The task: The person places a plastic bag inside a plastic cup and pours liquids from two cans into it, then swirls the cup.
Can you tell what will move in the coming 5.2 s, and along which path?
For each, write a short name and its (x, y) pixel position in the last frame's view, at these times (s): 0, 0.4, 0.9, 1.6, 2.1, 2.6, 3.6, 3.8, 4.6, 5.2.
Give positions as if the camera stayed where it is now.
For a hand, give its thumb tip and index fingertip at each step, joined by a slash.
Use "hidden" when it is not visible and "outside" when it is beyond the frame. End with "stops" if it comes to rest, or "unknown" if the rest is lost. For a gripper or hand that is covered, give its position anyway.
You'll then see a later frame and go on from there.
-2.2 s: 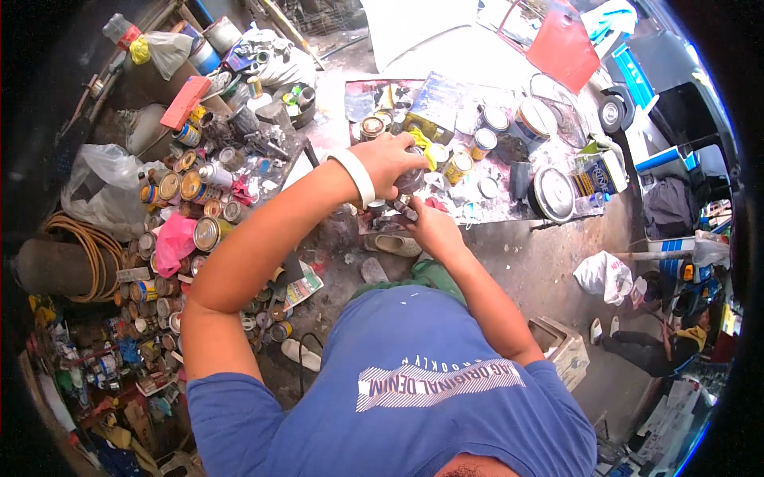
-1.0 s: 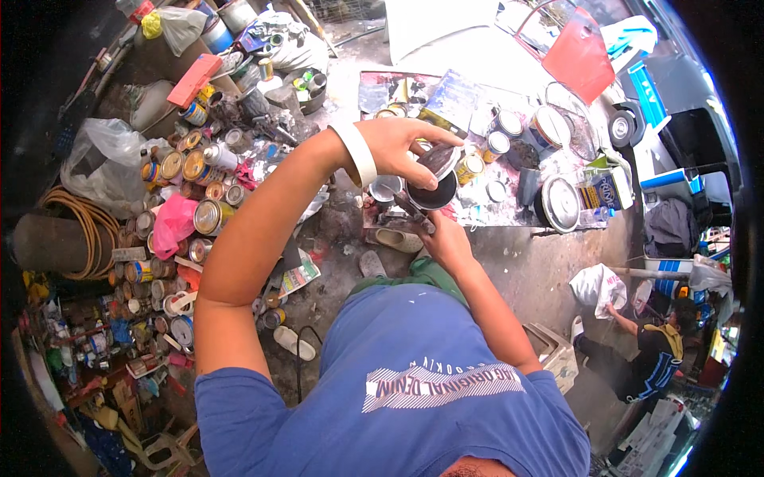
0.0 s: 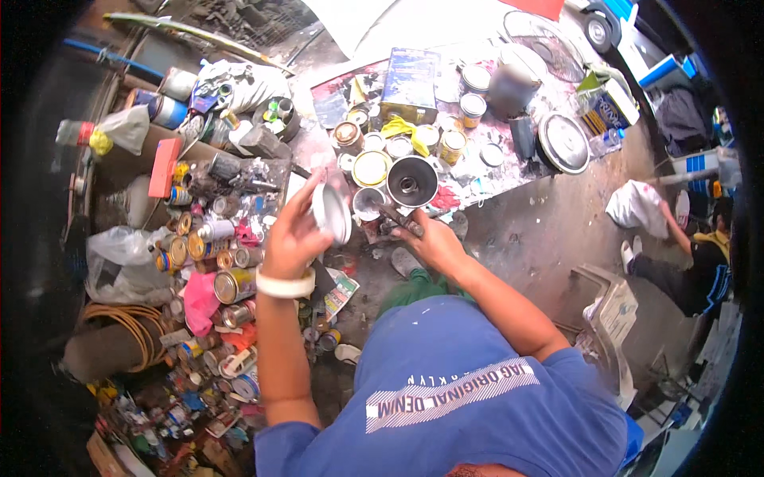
spray gun with dark metal cup: (408, 196) (398, 190) (381, 185) (418, 270) (445, 335) (394, 297) (245, 199) (233, 198) stops
round spray gun cup lid: (332, 213) (325, 257) (314, 273) (401, 280) (441, 334) (388, 284) (241, 188) (227, 191) stops
spray gun with light grey cup: (369, 205) (369, 205) (369, 205) (369, 205) (369, 205) (369, 205) (369, 205) (369, 205) (367, 208) (388, 247)
left hand: (331, 237)/(320, 176) (327, 278)/(313, 239) (335, 282)/(313, 243) (421, 279)/(405, 239) (455, 324)/(451, 301) (403, 329)/(357, 302) (342, 301)/(341, 289) (373, 271)/(372, 262) (393, 213)/(397, 214) (382, 268)/(365, 255)
right hand: (398, 232)/(411, 216) (394, 233)/(411, 218) (394, 226)/(403, 203) (431, 290)/(423, 273) (453, 346)/(446, 329) (413, 320)/(412, 302) (269, 225)/(269, 209) (274, 240)/(269, 219) (530, 278)/(529, 270) (518, 256)/(518, 246)

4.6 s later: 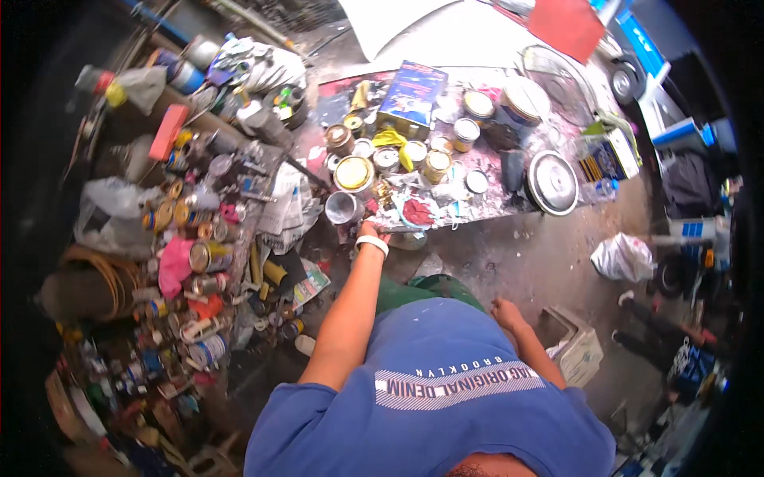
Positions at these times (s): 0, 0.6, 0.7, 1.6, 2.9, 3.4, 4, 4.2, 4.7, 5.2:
spray gun with light grey cup: (343, 210) (353, 250) (356, 241) (361, 246) (374, 233) (373, 222) (370, 226) (373, 227) stops
left hand: (370, 220)/(374, 221) (348, 269)/(335, 254) (355, 264)/(341, 248) (352, 255)/(334, 234) (360, 248)/(343, 233) (362, 242)/(345, 228) (363, 246)/(344, 225) (360, 246)/(342, 224) stops
right hand: (492, 308)/(494, 300) (484, 284)/(486, 275) (486, 289)/(489, 280) (487, 294)/(490, 288) (481, 296)/(482, 292) (482, 299)/(484, 295) (484, 297)/(486, 292) stops

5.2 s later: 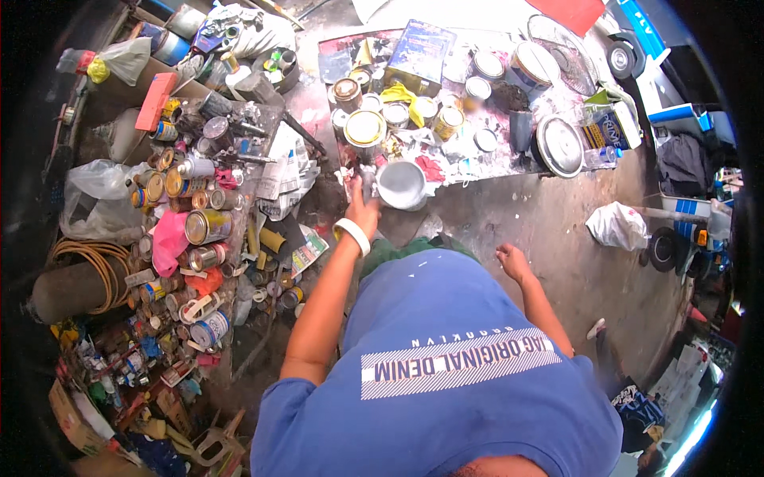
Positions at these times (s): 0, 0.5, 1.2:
spray gun with light grey cup: (396, 185) (398, 185) (390, 228)
left hand: (372, 200)/(348, 176) (374, 201)/(352, 180) (383, 252)/(357, 239)
right hand: (497, 254)/(498, 250) (493, 243)/(496, 238) (484, 155)/(475, 125)

